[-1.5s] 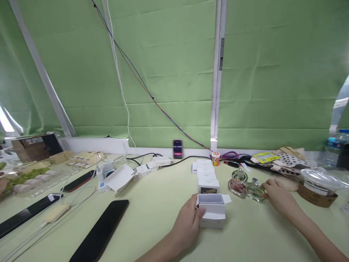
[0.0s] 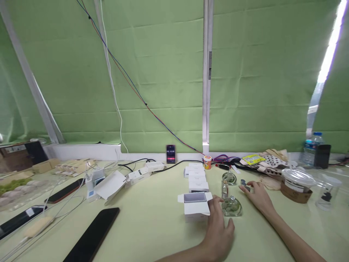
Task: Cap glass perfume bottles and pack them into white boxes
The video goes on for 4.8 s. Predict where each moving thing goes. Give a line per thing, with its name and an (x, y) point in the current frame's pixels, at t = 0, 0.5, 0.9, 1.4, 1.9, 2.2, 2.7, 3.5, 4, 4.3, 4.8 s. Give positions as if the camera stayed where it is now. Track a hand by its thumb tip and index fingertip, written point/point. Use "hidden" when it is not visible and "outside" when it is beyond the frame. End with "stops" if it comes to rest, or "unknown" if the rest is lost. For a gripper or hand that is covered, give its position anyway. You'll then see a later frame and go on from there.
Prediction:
round green glass perfume bottle: (232, 207) (234, 208) (237, 228) (239, 226) (236, 222) (234, 220) (233, 223) (241, 218) stops
small silver spray nozzle: hidden (246, 184) (254, 205) (251, 214) (253, 219) (253, 219) (236, 207) (243, 199) (242, 202) stops
left hand: (229, 224)/(225, 203) (231, 215)/(230, 202) (235, 236)/(234, 225) (236, 235)/(235, 225) (234, 232)/(233, 220) (234, 228)/(232, 216) (234, 224)/(231, 212) (242, 218)/(236, 206) (243, 214)/(235, 210) stops
right hand: (242, 185)/(247, 185) (243, 184)/(246, 183) (257, 205)/(252, 203) (251, 216)/(246, 213) (259, 211)/(252, 206) (251, 220)/(252, 221) (238, 203)/(237, 203) (244, 196)/(240, 193) (243, 200)/(240, 197) stops

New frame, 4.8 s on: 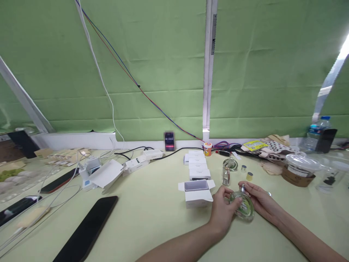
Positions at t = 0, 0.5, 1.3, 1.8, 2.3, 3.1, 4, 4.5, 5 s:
small silver spray nozzle: (243, 188) (242, 188) (244, 192) (245, 195) (247, 198) (243, 192) (245, 194) stops
right hand: (243, 185)/(240, 184) (243, 186)/(239, 184) (245, 190)/(239, 187) (243, 192)/(243, 198) (242, 192)/(254, 201) (246, 190)/(241, 188) (244, 190)/(248, 201) (245, 191)/(242, 194) (243, 190)/(249, 200)

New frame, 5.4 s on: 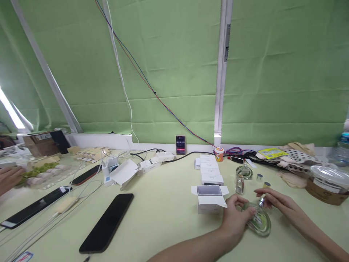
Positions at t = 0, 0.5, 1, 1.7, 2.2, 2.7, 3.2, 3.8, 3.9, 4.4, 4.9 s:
small silver spray nozzle: (262, 201) (262, 205) (261, 202) (263, 207) (261, 202) (261, 204) (262, 206) (265, 208) (265, 208) (261, 201) (261, 203)
right hand: (265, 195)/(256, 194) (261, 199)/(261, 206) (263, 197)/(256, 196) (260, 199)/(266, 209) (262, 199)/(255, 198) (260, 198)/(256, 200) (261, 198)/(259, 204) (261, 198)/(269, 209) (260, 197)/(269, 210) (263, 197)/(254, 196) (262, 198)/(258, 200)

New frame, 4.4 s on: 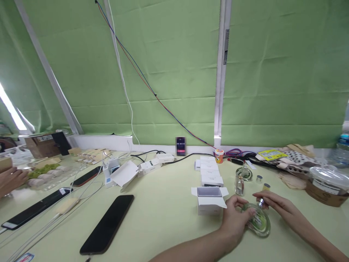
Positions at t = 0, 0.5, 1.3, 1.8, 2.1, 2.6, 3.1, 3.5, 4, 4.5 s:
shiny silver bottle cap: hidden hidden hidden hidden hidden (272, 193) (263, 200) (258, 196) stops
right hand: (263, 199)/(254, 197) (262, 200)/(258, 202) (262, 199)/(254, 196) (269, 193)/(260, 190) unknown

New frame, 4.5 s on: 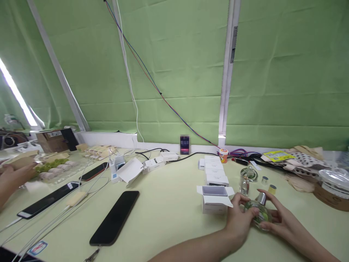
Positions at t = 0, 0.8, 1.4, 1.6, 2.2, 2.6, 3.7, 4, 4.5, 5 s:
round green glass perfume bottle: (260, 215) (257, 214) (254, 189) (226, 186) (216, 193) (214, 197) (219, 200) (221, 201) hidden hidden
white perfume box: (215, 199) (215, 199) (219, 204) (220, 206) (218, 205) (217, 204) (220, 211) (221, 210) stops
shiny silver bottle cap: (262, 198) (261, 201) (269, 183) (236, 177) (217, 190) hidden hidden (221, 197) (222, 201) (222, 200)
left hand: (258, 211)/(251, 203) outside/(266, 249) (219, 208)/(217, 191) (221, 209)/(217, 196) (218, 207)/(211, 190) (215, 204)/(215, 195) (222, 207)/(207, 196) (223, 208)/(211, 197) (223, 208)/(214, 196) (223, 209)/(209, 193)
right hand: (259, 216)/(258, 191) (263, 214)/(256, 194) (261, 196)/(268, 175) (235, 188)/(235, 170) (223, 195)/(215, 184) (223, 199)/(213, 191) (225, 207)/(215, 198) (232, 203)/(223, 190) (236, 198)/(227, 198) (232, 198)/(224, 198)

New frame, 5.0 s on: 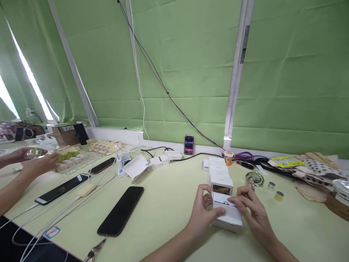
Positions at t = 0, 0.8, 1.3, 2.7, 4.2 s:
left hand: (227, 211)/(212, 194) (225, 211)/(220, 204) (217, 226)/(221, 203) (226, 222)/(220, 207) (223, 215)/(222, 199)
right hand: (237, 201)/(228, 200) (244, 194)/(237, 191) (233, 195)/(232, 192) (238, 207)/(231, 204) (239, 204)/(229, 196)

